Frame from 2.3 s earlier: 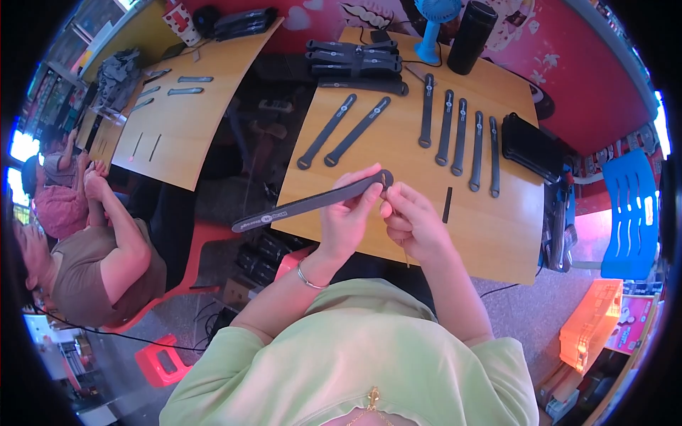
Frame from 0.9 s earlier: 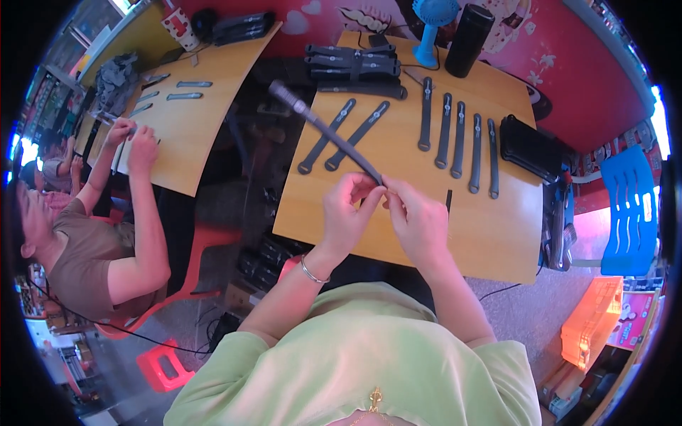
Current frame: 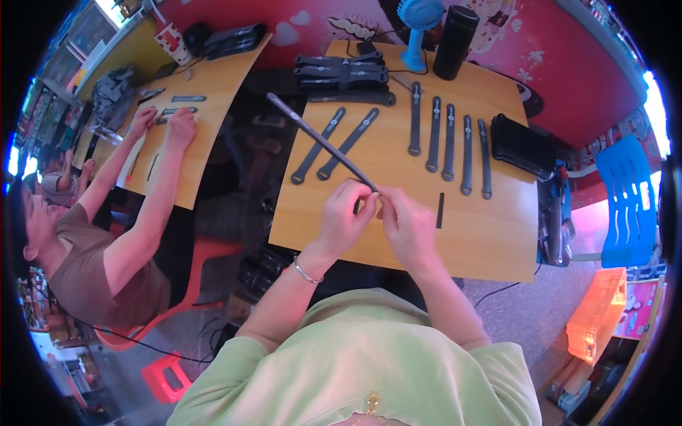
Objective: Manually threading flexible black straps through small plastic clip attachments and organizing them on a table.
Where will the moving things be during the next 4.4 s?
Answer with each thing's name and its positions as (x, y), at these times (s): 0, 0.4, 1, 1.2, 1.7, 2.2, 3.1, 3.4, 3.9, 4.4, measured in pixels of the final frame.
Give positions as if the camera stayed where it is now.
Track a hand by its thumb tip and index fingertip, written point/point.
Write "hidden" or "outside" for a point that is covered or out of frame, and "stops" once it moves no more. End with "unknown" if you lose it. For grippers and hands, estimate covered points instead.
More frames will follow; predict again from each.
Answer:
black strap with white logo: (323, 143) (323, 130) (354, 131) (365, 128) (358, 142) (324, 142) (366, 184) (389, 193) (407, 198) (450, 229)
thin wooden pick: hidden hidden hidden hidden (401, 197) (395, 244) hidden hidden (396, 257) hidden
left hand: (377, 194)/(371, 194) (373, 189)/(366, 190) (388, 192)/(376, 193) (388, 191)/(377, 196) (385, 203)/(381, 211) (384, 203)/(377, 208) (387, 242)/(385, 248) (375, 248)/(379, 241) (386, 235)/(400, 224) (411, 246)/(419, 254)
right hand: (385, 199)/(384, 189) (384, 190)/(382, 184) (394, 197)/(391, 191) (395, 194)/(392, 188) (386, 215)/(395, 193) (392, 200)/(387, 195) (415, 201)/(407, 196) (399, 229)/(394, 223) (401, 250)/(397, 238) (434, 230)/(428, 224)

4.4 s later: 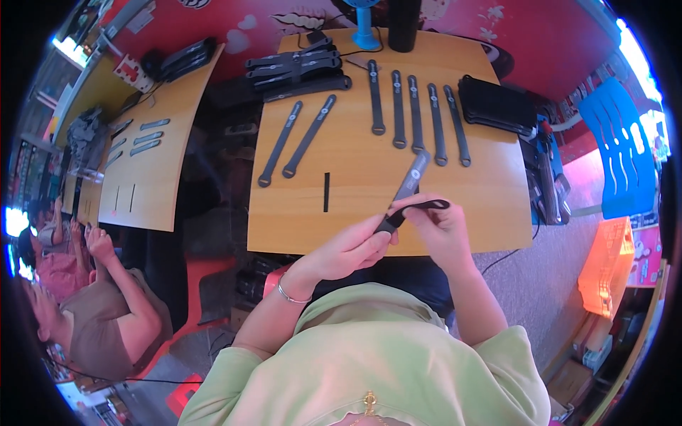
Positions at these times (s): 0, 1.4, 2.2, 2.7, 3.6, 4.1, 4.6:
black strap with white logo: (421, 206) (343, 114) (337, 133) stops
black strap with white logo: (406, 189) (249, 184) (250, 170) (276, 148) (252, 197) (272, 212) (283, 212)
thin wooden pick: hidden (403, 135) (379, 166) (359, 193) (345, 205) (345, 199) (346, 194)
left hand: (385, 230)/(396, 237) (251, 215)/(264, 217) (261, 196)/(281, 178) (292, 175)/(316, 146) (323, 194)/(312, 174) (324, 194)/(314, 183) (328, 191)/(324, 174)
right hand: (408, 208)/(399, 203) (353, 131)/(344, 123) (338, 160)/(337, 140) (333, 204)/(353, 200) (365, 212)/(351, 195) (369, 210)/(352, 190) (361, 200)/(360, 191)

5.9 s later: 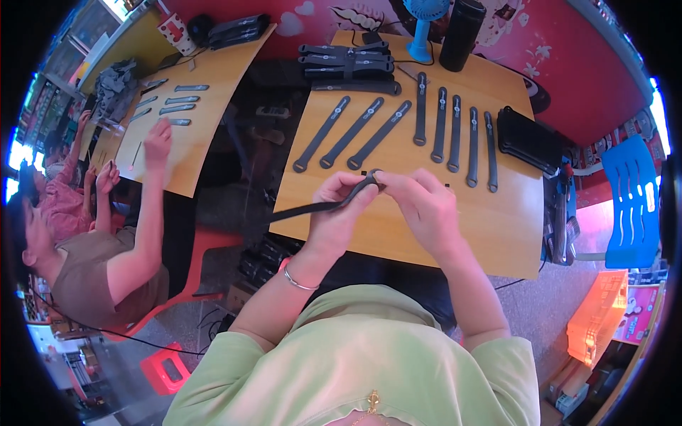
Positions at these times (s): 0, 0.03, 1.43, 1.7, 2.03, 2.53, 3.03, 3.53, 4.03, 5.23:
black strap with white logo: (328, 204) (328, 202) (343, 131) (330, 143) (344, 146) (359, 152) (378, 146) (362, 152) (382, 137) (370, 188)
thin wooden pick: hidden hidden hidden hidden hidden (445, 260) (430, 241) (412, 221) (405, 254) (474, 233)
left hand: (373, 185)/(370, 179) (372, 184)/(368, 179) (383, 204)/(373, 199) (373, 208)/(367, 203) (376, 209)/(375, 207) (382, 212)/(374, 213) (387, 215)/(377, 215) (386, 212)/(382, 220) (403, 216)/(395, 226) (396, 228)/(404, 213)
right hand: (397, 189)/(388, 172) (398, 190)/(387, 173) (389, 208)/(389, 203) (387, 212)/(388, 207) (389, 216)/(389, 211) (393, 219)/(393, 215) (397, 223)/(397, 219) (397, 230)/(403, 217) (400, 224)/(407, 214) (413, 246)/(410, 238)

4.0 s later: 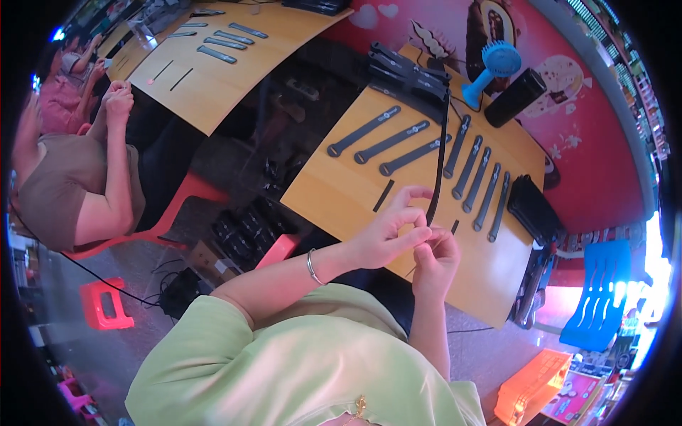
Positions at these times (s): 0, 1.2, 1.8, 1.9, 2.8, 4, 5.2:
black strap with white logo: (441, 158) (405, 197) (425, 213) (430, 219) (499, 250) (510, 261) (510, 261)
black strap with white logo: hidden hidden hidden hidden (450, 254) (378, 193) (436, 244)
thin wooden pick: (413, 268) (496, 267) hidden hidden hidden hidden hidden
left hand: (430, 234)/(416, 240) (413, 242)/(424, 231) (423, 233)/(436, 234) (427, 236)/(442, 237) (428, 262)/(423, 273) (361, 212)/(370, 228) (426, 243)/(413, 243)
right hand: (420, 239)/(427, 233) (427, 263)/(429, 255) (516, 238)/(520, 230) (513, 236)/(521, 226) (531, 251)/(518, 241) (620, 362)/(620, 364) (448, 263)/(446, 232)

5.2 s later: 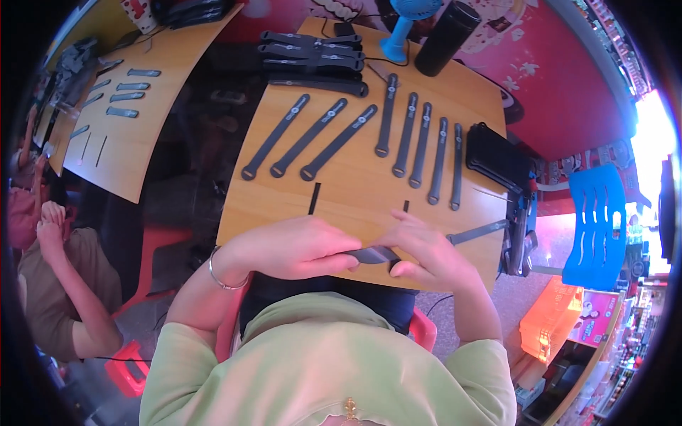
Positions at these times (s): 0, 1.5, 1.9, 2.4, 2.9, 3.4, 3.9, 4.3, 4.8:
black strap with white logo: (373, 256) (420, 207) (410, 220) (362, 231) (362, 194) stops
black strap with white logo: (275, 135) (273, 120) stops
black strap with white logo: (309, 136) (312, 115) (304, 127) stops
left hand: (357, 263)/(348, 261) (319, 167)/(328, 138) (326, 178)/(334, 148) (326, 212)/(336, 209) (320, 182)/(320, 174) stops
right hand: (391, 274)/(385, 235) (452, 232)/(448, 230) (438, 246)/(439, 235) (407, 243)/(403, 233) (419, 203)/(416, 196) (417, 200)/(421, 198) stops

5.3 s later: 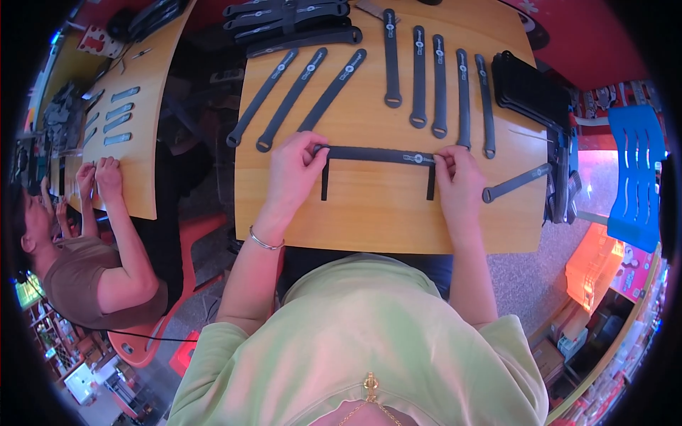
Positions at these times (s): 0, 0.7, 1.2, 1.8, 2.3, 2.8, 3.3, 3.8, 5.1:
black strap with white logo: (517, 182) (514, 198) (408, 227) (384, 167) (376, 151) (377, 148) (378, 145) stops
left hand: (328, 151)/(324, 142) (347, 166)/(341, 139) (389, 219)/(397, 202) (326, 176)/(329, 160) (319, 157)/(319, 151) stops
right hand: (442, 156)/(447, 151) (509, 198)/(514, 182) (429, 223)/(431, 208) (451, 178)/(446, 162) (455, 166)/(452, 155) (451, 164)/(453, 157) (450, 164)/(453, 157) (446, 166)/(450, 159) (444, 166)/(453, 164)

